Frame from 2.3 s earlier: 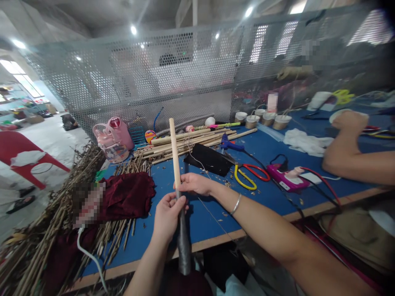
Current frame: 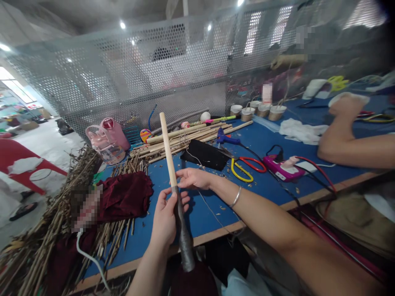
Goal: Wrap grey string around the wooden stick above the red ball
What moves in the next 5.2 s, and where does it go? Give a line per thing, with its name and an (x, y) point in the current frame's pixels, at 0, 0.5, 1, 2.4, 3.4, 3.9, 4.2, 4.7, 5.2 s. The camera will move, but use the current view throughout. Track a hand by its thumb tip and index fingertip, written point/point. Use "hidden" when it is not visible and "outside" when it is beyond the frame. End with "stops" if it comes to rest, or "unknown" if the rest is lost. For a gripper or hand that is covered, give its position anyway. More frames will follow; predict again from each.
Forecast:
wooden stick with grey wrap and dark red ball: (176, 194) (161, 196) (152, 198) (174, 180) (179, 184) (178, 187) stops
thin grey string: (211, 210) (188, 189) (219, 198) (202, 194) (204, 197) stops
left hand: (177, 191)/(175, 190) (167, 185)/(169, 188) (154, 185)/(157, 189) (165, 162)/(180, 176) (181, 179)/(183, 183) (181, 182)/(182, 187) (183, 186)/(179, 190) stops
right hand: (177, 187)/(172, 185) (211, 190)/(208, 192) (276, 198)/(272, 178) (173, 166)/(172, 170) (177, 171)/(175, 176) (176, 175)/(176, 179) stops

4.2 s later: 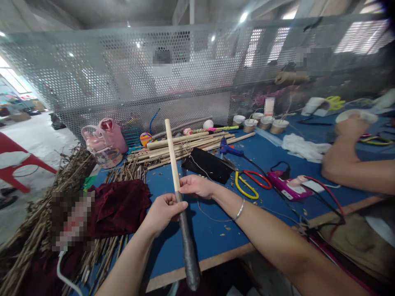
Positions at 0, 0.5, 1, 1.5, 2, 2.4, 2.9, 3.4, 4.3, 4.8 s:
wooden stick with grey wrap and dark red ball: (181, 202) (180, 204) (180, 203) (179, 204) (178, 204) (173, 203) (174, 204) (175, 201) (175, 200) (179, 204)
thin grey string: (210, 218) (211, 219) (211, 217) (212, 213) (210, 206) (206, 207) (206, 208) (262, 208) (261, 208) (267, 210)
left hand: (187, 202)/(182, 206) (186, 201)/(178, 205) (187, 200)/(179, 205) (185, 201)/(180, 204) (177, 191)/(183, 198) (173, 193)/(177, 198) (174, 194)/(177, 199) (173, 192)/(177, 198) (173, 188)/(181, 199) (185, 199)/(184, 203)

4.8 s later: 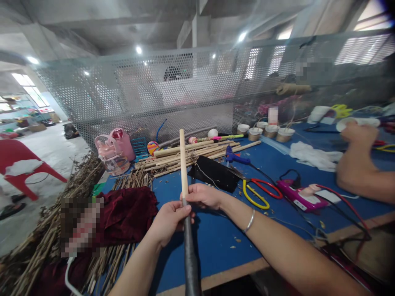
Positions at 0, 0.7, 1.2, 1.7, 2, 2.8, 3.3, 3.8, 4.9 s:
thin grey string: (278, 219) (286, 220) (282, 218) (281, 216) (280, 215) (275, 212) (217, 215) (281, 215) hidden
left hand: (193, 206)/(191, 211) (192, 205)/(191, 208) (194, 207)/(188, 211) (193, 208)/(186, 211) (191, 206)/(189, 208) (193, 206)/(190, 209) (193, 213)/(192, 217) (197, 205)/(195, 208) (187, 201)/(193, 206)

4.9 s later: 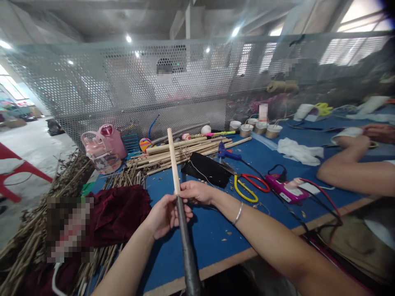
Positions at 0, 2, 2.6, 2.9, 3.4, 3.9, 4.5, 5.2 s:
thin grey string: hidden (229, 206) (225, 196) (228, 196) (249, 205) (259, 208) (251, 209) (209, 212)
left hand: (180, 198)/(186, 203) (175, 197)/(177, 201) (173, 196)/(176, 200) (173, 195)/(177, 202) (182, 197)/(181, 206) (190, 205)/(188, 207) (185, 203)/(180, 206) (186, 199)/(179, 203)
right hand: (178, 194)/(178, 197) (165, 211)/(163, 209) (176, 194)/(179, 196) (175, 195)/(177, 195) (177, 200)/(176, 203) (181, 196)/(181, 199) (178, 194)/(179, 197) (183, 196)/(173, 191)

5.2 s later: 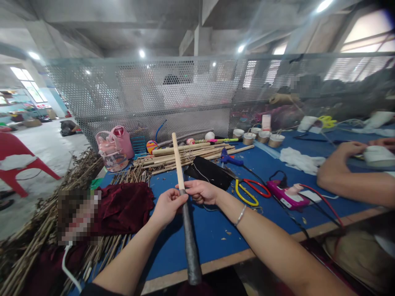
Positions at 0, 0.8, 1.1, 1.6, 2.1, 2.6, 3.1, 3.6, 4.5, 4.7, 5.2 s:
wooden stick with grey wrap and dark red ball: (185, 206) (178, 208) (176, 206) (176, 208) (178, 207) (183, 207) (181, 206) (179, 205) (182, 208) stops
thin grey string: (210, 210) (249, 207) (249, 206) (240, 207) (237, 201) (202, 208) (202, 209) (202, 209) (197, 206) (197, 206) (193, 205)
left hand: (188, 195)/(181, 199) (179, 192)/(182, 200) (177, 193)/(179, 197) (177, 192)/(180, 198) (170, 186)/(180, 198) (181, 194)/(189, 199) (181, 195)/(184, 201) (178, 194)/(182, 202) (175, 187)/(187, 202) (175, 189)/(188, 204) (182, 198)/(185, 206)
right hand: (185, 192)/(176, 189) (181, 195)/(175, 193) (183, 185)/(180, 185) (173, 193)/(174, 189) (177, 191)/(179, 193) (181, 190)/(184, 195) (180, 192)/(182, 197) (180, 192)/(178, 196) (184, 195)/(179, 197) (183, 197)/(180, 199) (184, 201)/(174, 199)

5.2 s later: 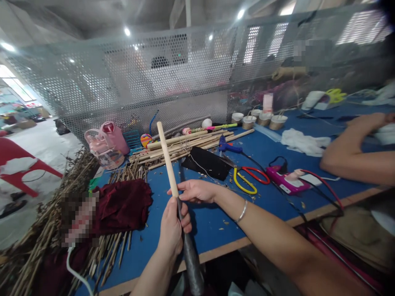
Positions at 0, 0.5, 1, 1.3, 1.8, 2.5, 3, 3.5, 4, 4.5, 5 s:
thin grey string: (189, 201) (186, 199) (185, 198) (186, 195) (186, 194) (183, 190) (183, 191) (181, 191) (181, 189) (221, 188) (206, 205)
left hand: (177, 196)/(181, 202) (184, 207)/(182, 207) (188, 205)/(185, 208) (187, 203)/(189, 203) (189, 204)/(189, 202) (187, 197)/(180, 199) (186, 199)/(181, 201) (184, 199)/(181, 198) (183, 198)/(178, 199) (185, 201)/(178, 203) (182, 195)/(181, 200)
right hand: (179, 198)/(170, 196) (181, 198)/(173, 196) (179, 197)/(178, 200) (182, 195)/(177, 195) (180, 193)/(180, 195) (177, 188)/(181, 191) (177, 189)/(178, 191) stops

